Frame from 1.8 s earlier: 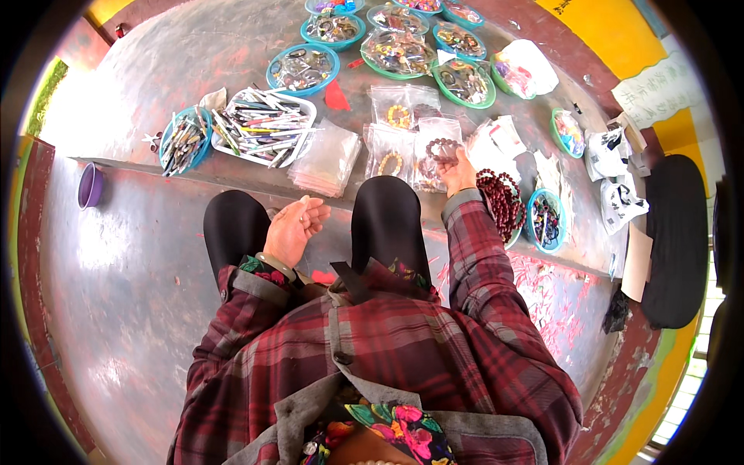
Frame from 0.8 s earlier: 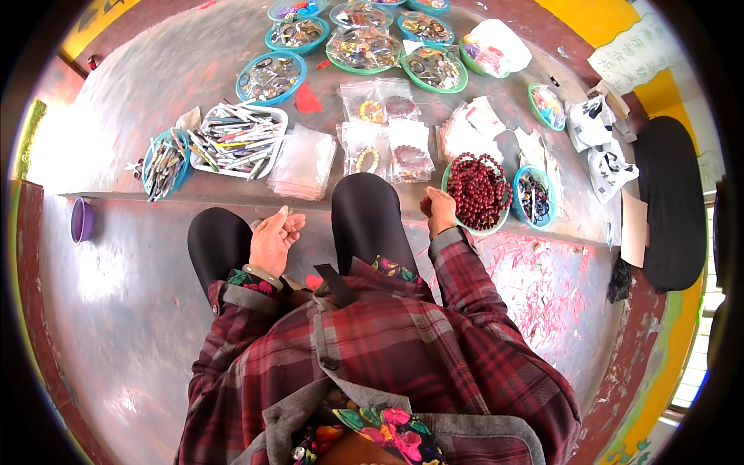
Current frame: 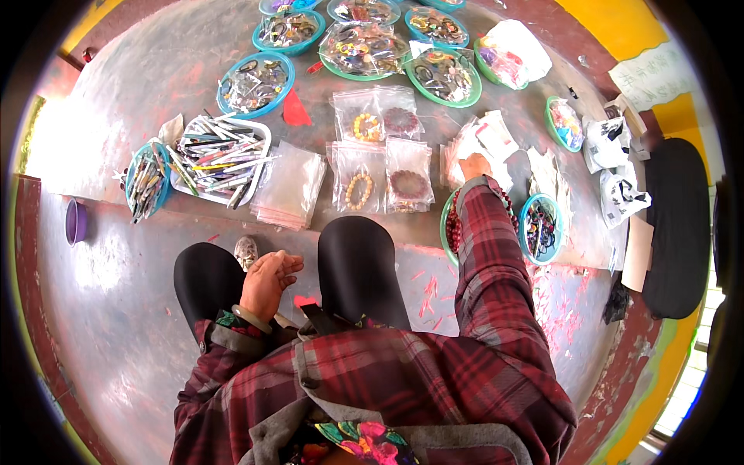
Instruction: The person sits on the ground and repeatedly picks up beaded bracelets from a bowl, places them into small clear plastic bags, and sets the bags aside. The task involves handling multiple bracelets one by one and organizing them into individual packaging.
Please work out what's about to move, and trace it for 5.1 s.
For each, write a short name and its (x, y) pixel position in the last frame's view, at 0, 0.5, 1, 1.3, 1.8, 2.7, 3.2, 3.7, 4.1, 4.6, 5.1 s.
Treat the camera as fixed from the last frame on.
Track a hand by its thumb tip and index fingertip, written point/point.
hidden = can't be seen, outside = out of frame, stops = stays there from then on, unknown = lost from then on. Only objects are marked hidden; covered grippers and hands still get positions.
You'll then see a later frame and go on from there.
small clear plastic bag: hidden (480, 142) (496, 148) (468, 141) (249, 265) (278, 309) (285, 306) stops
left hand: (278, 253)/(289, 261) (286, 252)/(295, 261) (284, 258)/(294, 264) (286, 257)/(295, 258) (247, 283)/(254, 278) (266, 284)/(274, 282) (272, 284)/(282, 279) (273, 285)/(283, 280) (273, 282)/(281, 281) (277, 284)/(283, 282) (285, 288)/(286, 282)
right hand: (461, 159)/(468, 160) (480, 160)/(480, 162) (503, 146)/(501, 145) (482, 145)/(479, 143) (278, 295)/(275, 291) (275, 296)/(279, 283) (286, 285)/(288, 273) (290, 280)/(289, 276) (286, 287)/(289, 280) (292, 282)/(292, 278) (292, 285)/(294, 283)

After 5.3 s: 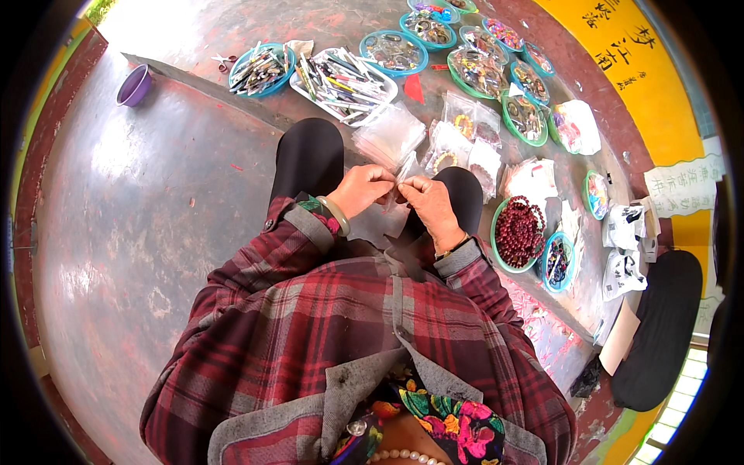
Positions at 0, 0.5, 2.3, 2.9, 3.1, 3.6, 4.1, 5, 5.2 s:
left hand: (392, 184)/(395, 184) (384, 176)/(386, 177) (389, 168)/(390, 157) (386, 168)/(394, 172) (389, 171)/(397, 172) (386, 175)/(393, 176) (373, 158)/(381, 159) (387, 175)/(390, 167) (388, 178)/(391, 167)
right hand: (403, 186)/(398, 190) (402, 186)/(403, 187) (426, 202)/(418, 197) (415, 202)/(414, 200) (414, 202)/(413, 198) (406, 200)/(396, 194) (427, 192)/(426, 176) (502, 228)/(506, 232) (513, 226)/(514, 230)

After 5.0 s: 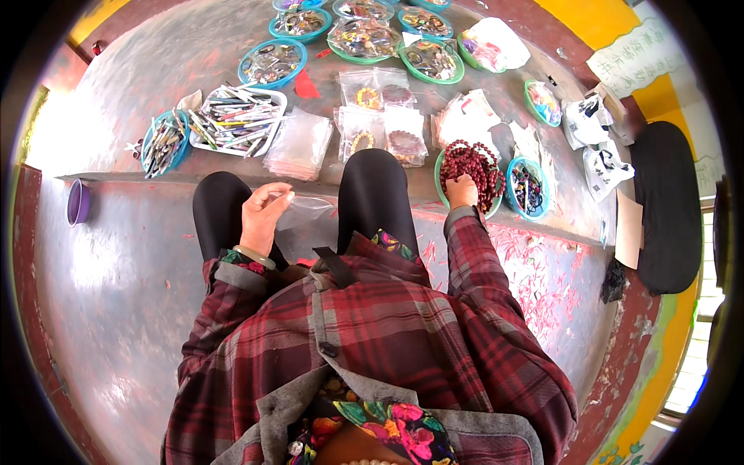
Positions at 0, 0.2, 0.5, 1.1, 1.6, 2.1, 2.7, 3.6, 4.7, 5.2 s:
small clear plastic bag: (305, 223) (304, 224) (307, 226) (296, 233) (297, 229) (302, 228) (313, 228) (303, 240) (291, 195) (293, 192)
dark red bead bracelet: hidden (468, 173) (475, 157) (322, 195) hidden hidden (298, 191) (302, 211) (304, 231) (308, 220)
left hand: (289, 196)/(289, 187) (290, 199)/(290, 186) (290, 196)/(291, 186) (285, 198)/(289, 189) (286, 207)/(285, 183) (285, 204)/(290, 193) (296, 205)/(296, 202) (295, 207)/(300, 207) (229, 174)/(258, 165) (280, 196)/(297, 188)
right hand: (452, 180)/(458, 182) (461, 174)/(464, 176) (471, 158)/(472, 149) (317, 205)/(315, 196) (306, 202)/(311, 198) (313, 196)/(318, 196) (300, 177)/(290, 170) (310, 211)/(307, 204) (315, 218)/(305, 204) (322, 185)/(312, 194)

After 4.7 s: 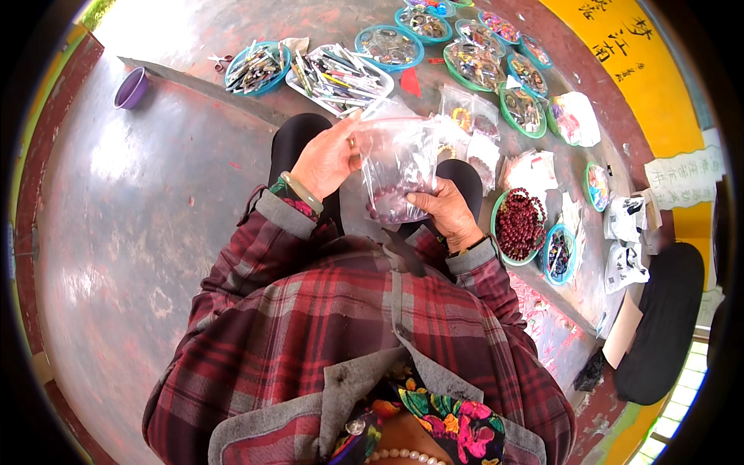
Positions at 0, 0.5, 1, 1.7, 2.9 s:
small clear plastic bag: (398, 167) (395, 166) (390, 181) (468, 122) (463, 118)
dark red bead bracelet: (395, 203) (397, 196) (395, 212) (465, 133) (460, 126)
left hand: (351, 120)/(378, 126) (385, 163)/(401, 165) (361, 142)/(386, 146) (356, 135)/(377, 146) (383, 151)/(396, 162)
right hand: (409, 197)/(403, 181) (424, 172)/(408, 176) (411, 188)/(399, 188) (484, 129)/(478, 127) (471, 123)/(474, 128)

